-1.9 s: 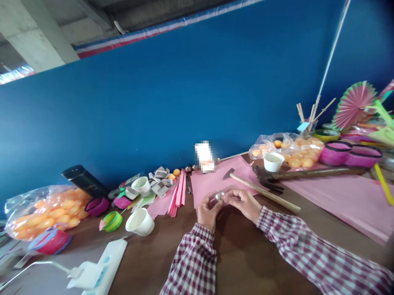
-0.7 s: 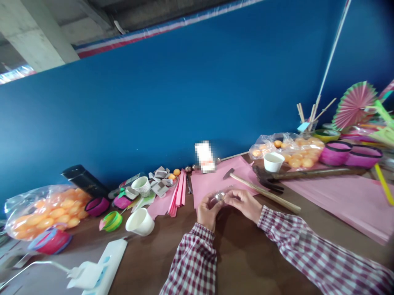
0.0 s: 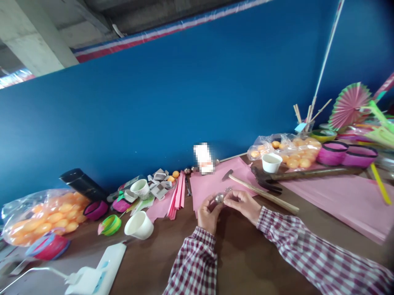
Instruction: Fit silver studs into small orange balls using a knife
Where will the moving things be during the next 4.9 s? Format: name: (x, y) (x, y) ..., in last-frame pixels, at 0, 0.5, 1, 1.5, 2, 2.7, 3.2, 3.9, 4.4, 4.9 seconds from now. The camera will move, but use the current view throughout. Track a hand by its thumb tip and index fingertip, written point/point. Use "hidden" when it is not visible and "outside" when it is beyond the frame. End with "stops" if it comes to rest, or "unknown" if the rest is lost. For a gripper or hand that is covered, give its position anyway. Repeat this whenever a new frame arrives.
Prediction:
small orange ball with silver studs: (219, 198) (220, 198) (220, 198) (220, 197) (217, 198) (205, 197) (204, 198) (202, 196) stops
small hammer with light wooden handle: (260, 192) (260, 192) (260, 192) (260, 192) (260, 192) (251, 187) (245, 201) (245, 198) (245, 202) (247, 198)
left hand: (223, 204)/(218, 193) (223, 204)/(218, 194) (222, 205)/(217, 194) (222, 203)/(217, 192) (216, 199)/(213, 193) (210, 200)/(203, 192) (207, 199)/(203, 193) stops
right hand: (224, 200)/(226, 202) (225, 200)/(222, 193) (224, 200)/(221, 193) (223, 199)/(220, 192) (230, 194)/(226, 187) (250, 189)/(244, 181) (238, 201)/(229, 188) (239, 199)/(231, 185) stops

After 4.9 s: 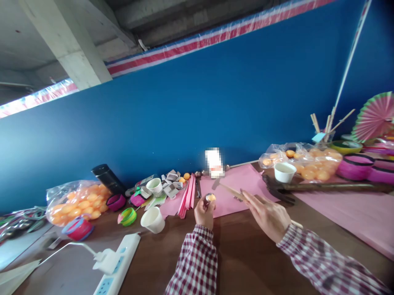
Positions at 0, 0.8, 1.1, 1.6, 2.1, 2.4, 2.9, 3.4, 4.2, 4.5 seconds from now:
small orange ball with silver studs: (211, 198) (212, 197) (214, 198) (224, 201) (228, 203) (230, 204) stops
small hammer with light wooden handle: (256, 204) (255, 205) (269, 195) stops
left hand: (215, 200)/(211, 195) (214, 199)/(213, 195) (218, 200)/(213, 194) (228, 205)/(223, 197) (231, 208)/(225, 196) (232, 208)/(227, 197) (234, 208)/(228, 197) (237, 211)/(231, 198) stops
right hand: (248, 204)/(241, 190) (249, 203)/(242, 190) (264, 195)/(255, 183) (248, 195)/(243, 194) (249, 196)/(246, 198) (245, 198)/(244, 202) (240, 203)/(239, 204) (239, 206)/(239, 207) (238, 207)/(239, 210) (238, 207)/(238, 211)

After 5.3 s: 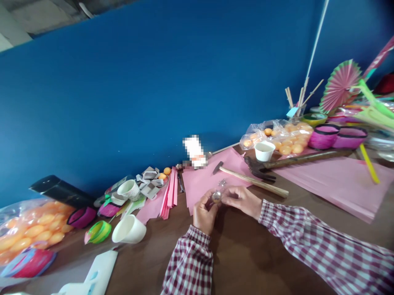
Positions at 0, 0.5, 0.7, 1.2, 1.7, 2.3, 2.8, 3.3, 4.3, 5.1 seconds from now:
small orange ball with silver studs: (216, 197) (216, 196) (217, 197) (217, 196) (210, 194) (198, 193) (195, 194) (195, 193) (195, 195) (211, 195)
small hammer with light wooden handle: (251, 180) (251, 180) (251, 180) (251, 180) (251, 180) (244, 178) (239, 196) (239, 196) (240, 196) (253, 182)
left hand: (221, 203)/(217, 190) (221, 203)/(216, 189) (221, 203)/(216, 189) (222, 203)/(216, 189) (209, 195)/(207, 189) (203, 196)/(195, 187) (198, 195)/(194, 188) (198, 196)/(192, 189) (198, 198)/(193, 190) (216, 199)/(209, 190)
right hand: (222, 200)/(224, 202) (222, 200)/(219, 192) (222, 199)/(218, 194) (222, 197)/(218, 192) (231, 186)/(226, 180) (245, 179)/(236, 172) (232, 195)/(219, 184) (232, 194)/(220, 182) (231, 195)/(220, 184) (235, 181)/(227, 178)

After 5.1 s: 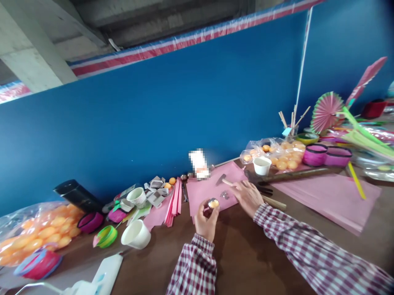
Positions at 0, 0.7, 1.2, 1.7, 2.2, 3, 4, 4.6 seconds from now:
right hand: (235, 191)/(229, 189) (225, 200)/(225, 203) (222, 204)/(222, 207) (222, 205)/(221, 209) (221, 207)/(222, 211) (221, 207)/(216, 202) stops

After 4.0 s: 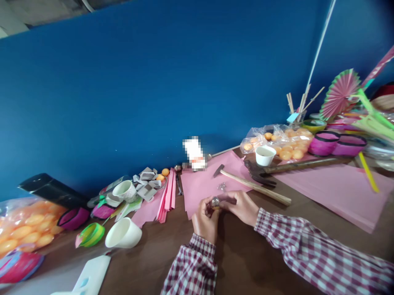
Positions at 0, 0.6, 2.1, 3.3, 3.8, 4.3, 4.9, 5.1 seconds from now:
small orange ball with silver studs: (215, 202) (215, 202) (215, 201) (194, 197) (195, 198) (195, 198) (194, 197) (198, 198)
small hammer with light wooden handle: (253, 185) (253, 185) (253, 185) (243, 198) (243, 202) (244, 198) (243, 201) (243, 201)
left hand: (220, 209)/(213, 198) (218, 203)/(214, 197) (219, 204)/(213, 195) (199, 199)/(195, 193) (199, 200)/(195, 193) (199, 202)/(193, 192) (199, 199)/(194, 193) (202, 200)/(196, 194)
right hand: (219, 204)/(214, 198) (221, 202)/(217, 197) (221, 202)/(217, 197) (233, 197)/(222, 185) (237, 199)/(219, 187) stops

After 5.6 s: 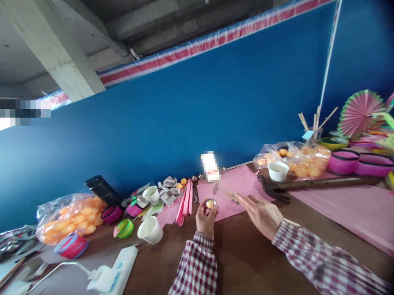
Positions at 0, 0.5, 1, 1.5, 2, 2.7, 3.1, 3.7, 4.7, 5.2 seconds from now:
left hand: (216, 205)/(209, 199) (214, 205)/(210, 199) (214, 205)/(209, 200) (215, 205)/(211, 200) (212, 205)/(205, 198) (206, 203)/(208, 202) (206, 203)/(208, 202) (204, 204)/(206, 201) (206, 204)/(207, 203) (207, 205)/(207, 201)

